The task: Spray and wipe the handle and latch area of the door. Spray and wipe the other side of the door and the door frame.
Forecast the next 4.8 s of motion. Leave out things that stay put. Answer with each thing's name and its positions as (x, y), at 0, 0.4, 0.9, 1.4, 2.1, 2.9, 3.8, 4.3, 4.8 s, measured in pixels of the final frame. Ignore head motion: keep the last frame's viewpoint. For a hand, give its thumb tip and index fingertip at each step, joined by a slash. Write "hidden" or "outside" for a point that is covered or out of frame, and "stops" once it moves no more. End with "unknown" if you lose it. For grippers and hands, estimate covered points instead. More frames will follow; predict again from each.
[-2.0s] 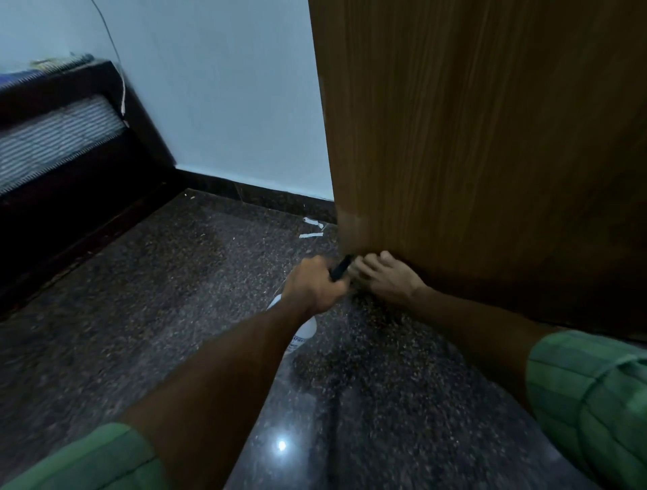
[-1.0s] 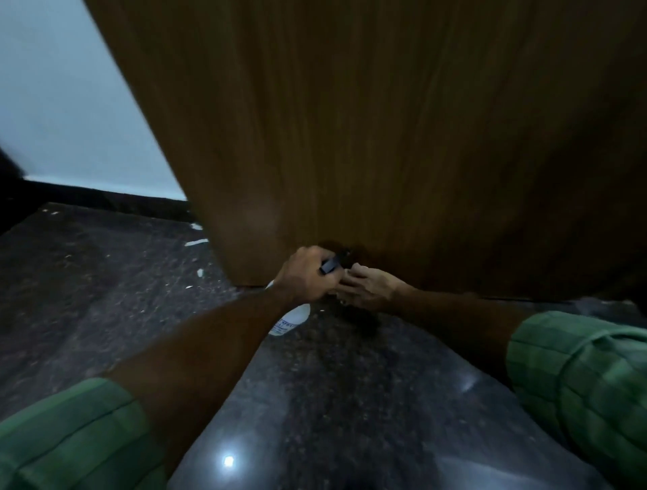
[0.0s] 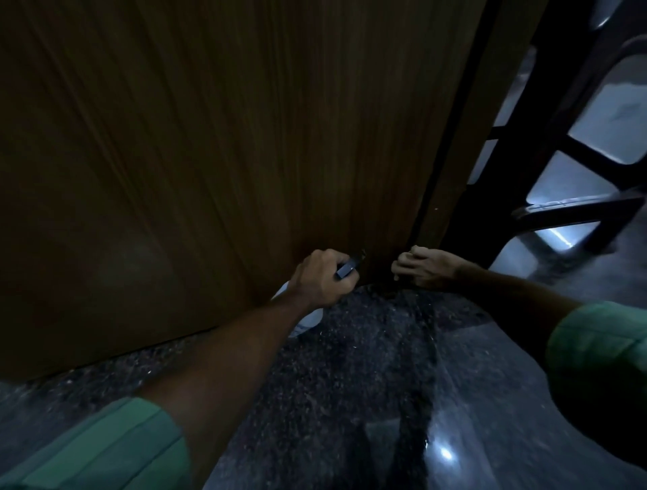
white spray bottle with black nozzle: (307, 317) (271, 324) outside hidden hidden hidden hidden hidden hidden
brown checked cloth: (404, 280) (344, 278) outside hidden hidden hidden hidden hidden hidden
left hand: (355, 270)/(353, 283) (318, 265)/(303, 281) outside unknown
right hand: (414, 268)/(400, 262) (360, 273)/(341, 262) outside unknown

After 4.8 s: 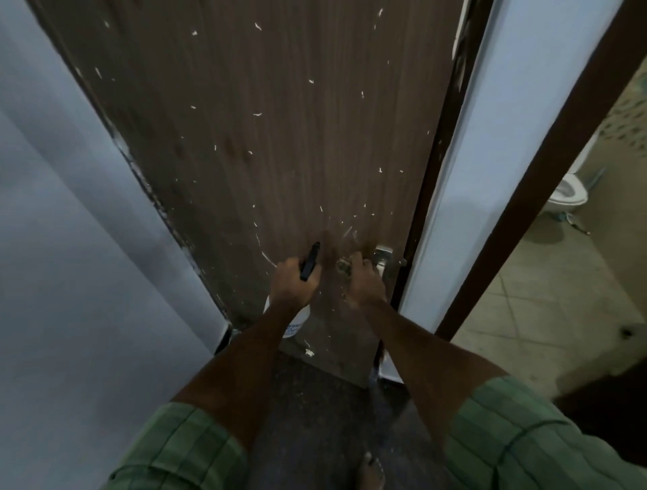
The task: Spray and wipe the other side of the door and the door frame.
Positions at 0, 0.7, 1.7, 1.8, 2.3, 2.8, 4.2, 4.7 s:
white spray bottle with black nozzle: (297, 317) (326, 261) (313, 134) (312, 99) outside outside outside outside
brown checked cloth: (346, 269) (361, 236) (370, 76) (376, 23) outside outside hidden outside
brown wooden door: (283, 162) (301, 140) outside stops
left hand: (319, 265)/(310, 280) (350, 223)/(344, 232) (357, 66)/(346, 83) (359, 13)/(347, 30) outside outside outside outside
right hand: (346, 284)/(352, 260) (356, 237)/(362, 225) (370, 85)/(383, 61) (378, 32)/(388, 14) outside outside unknown

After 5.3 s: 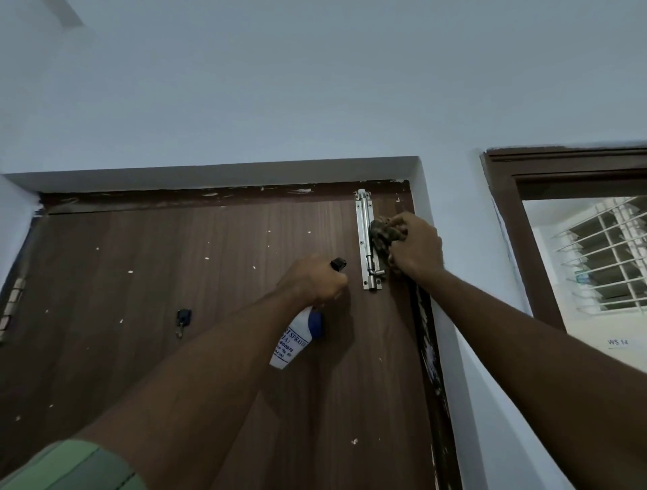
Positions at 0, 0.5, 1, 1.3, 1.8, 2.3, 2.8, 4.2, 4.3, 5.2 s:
white spray bottle with black nozzle: (297, 329) (276, 306) (265, 292) (249, 294) (231, 296) (205, 309) (193, 308) (237, 296) (254, 294) (165, 310)
brown checked cloth: (385, 235) (331, 230) (329, 214) (305, 242) (312, 212) (299, 207) (259, 277) (328, 204) (329, 207) (248, 216)
left hand: (341, 277)/(335, 289) (317, 246)/(311, 261) (309, 237)/(304, 250) (297, 238)/(289, 252) (276, 241)/(269, 257) (255, 253)/(244, 268) (244, 247)/(232, 262) (279, 242)/(271, 256) (293, 240)/(286, 252) (213, 250)/(202, 263)
right hand: (402, 246)/(389, 227) (341, 255)/(333, 221) (335, 243)/(328, 216) (307, 273)/(297, 244) (324, 229)/(311, 208) (313, 228)/(300, 201) (268, 280)/(243, 263) (337, 230)/(330, 204) (337, 239)/(335, 208) (258, 238)/(243, 214)

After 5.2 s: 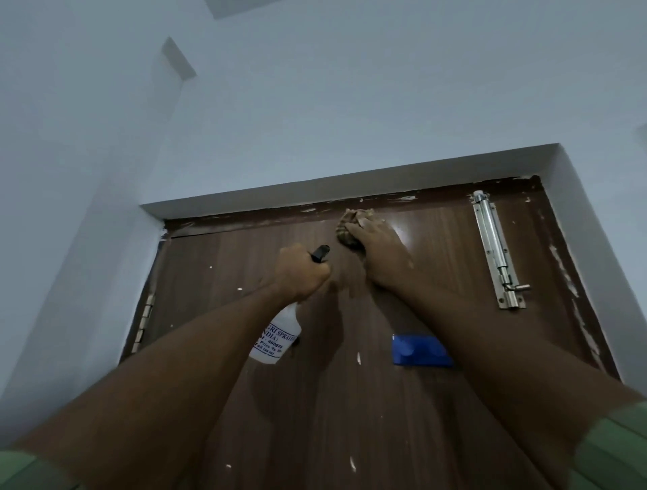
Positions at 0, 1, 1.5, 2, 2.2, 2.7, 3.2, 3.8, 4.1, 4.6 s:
white spray bottle with black nozzle: (281, 327) (212, 329) (194, 341) (179, 339) (169, 338) (140, 337) (135, 335) (110, 328) (104, 325) (99, 342)
brown checked cloth: (352, 228) (279, 273) (264, 290) (271, 228) (237, 285) (218, 258) (202, 272) (187, 246) (175, 247) (163, 258)
left hand: (322, 264)/(315, 278) (260, 266)/(252, 280) (241, 276)/(233, 292) (224, 279)/(218, 290) (216, 279)/(211, 289) (189, 280)/(183, 292) (175, 276)/(171, 289) (150, 273)/(148, 287) (144, 272)/(141, 284) (141, 288)/(141, 300)
right hand: (362, 251)/(346, 227) (281, 278)/(265, 268) (272, 295)/(249, 282) (274, 234)/(267, 221) (235, 288)/(221, 276) (221, 267)/(210, 254) (213, 279)/(194, 268) (197, 252)/(184, 238) (185, 252)/(172, 240) (168, 268)/(158, 257)

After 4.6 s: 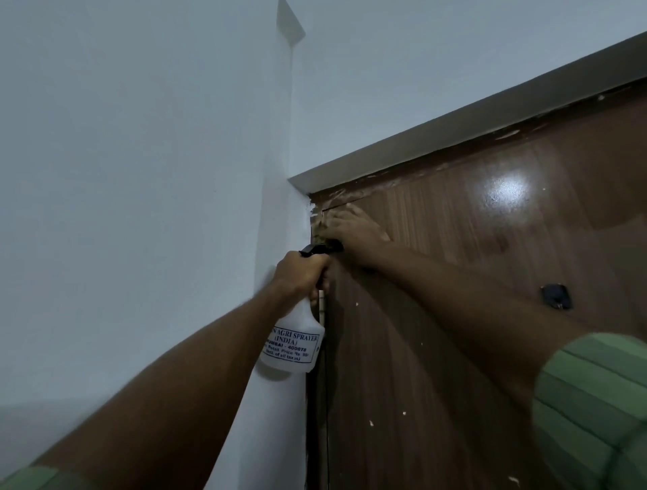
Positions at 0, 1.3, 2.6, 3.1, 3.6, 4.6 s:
white spray bottle with black nozzle: (296, 327) (306, 412) (334, 384) (371, 375) (391, 392) (450, 375)
brown checked cloth: (326, 231) (346, 294) (402, 247) (425, 249) (450, 270) (532, 236)
left hand: (324, 262)/(327, 276) (346, 325)/(346, 344) (371, 297)/(372, 317) (407, 287)/(408, 308) (443, 303)/(438, 323) (504, 286)/(500, 311)
right hand: (334, 241)/(319, 231) (361, 302)/(334, 287) (419, 269)/(396, 248) (449, 269)/(424, 239) (467, 283)/(439, 271) (554, 239)/(523, 222)

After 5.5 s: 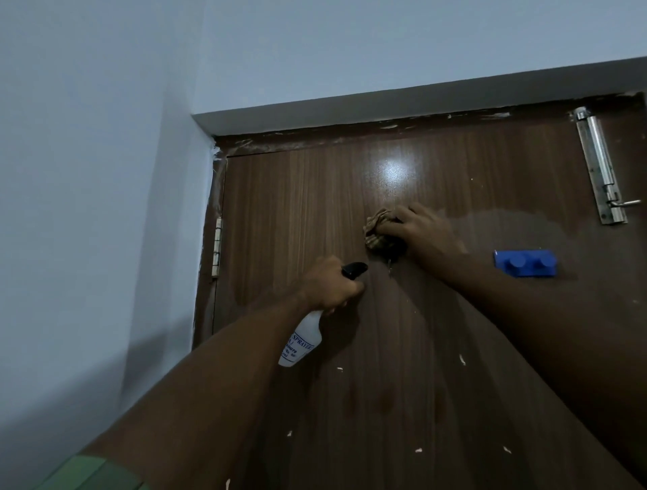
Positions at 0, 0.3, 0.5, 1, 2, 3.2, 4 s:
white spray bottle with black nozzle: (305, 332) (304, 329) (306, 325) (346, 297) (414, 291) (465, 298) (563, 306)
brown checked cloth: (382, 234) (369, 260) (387, 223) (414, 230) (512, 197) (544, 225) (641, 244)
left hand: (360, 283)/(353, 288) (350, 269)/(345, 279) (349, 263)/(344, 278) (393, 231)/(388, 252) (470, 234)/(465, 249) (525, 235)/(517, 255) (626, 240)/(623, 261)
right hand: (398, 245)/(382, 228) (382, 268)/(363, 261) (399, 234)/(387, 216) (425, 242)/(421, 223) (515, 215)/(510, 187) (561, 247)/(550, 224) outside

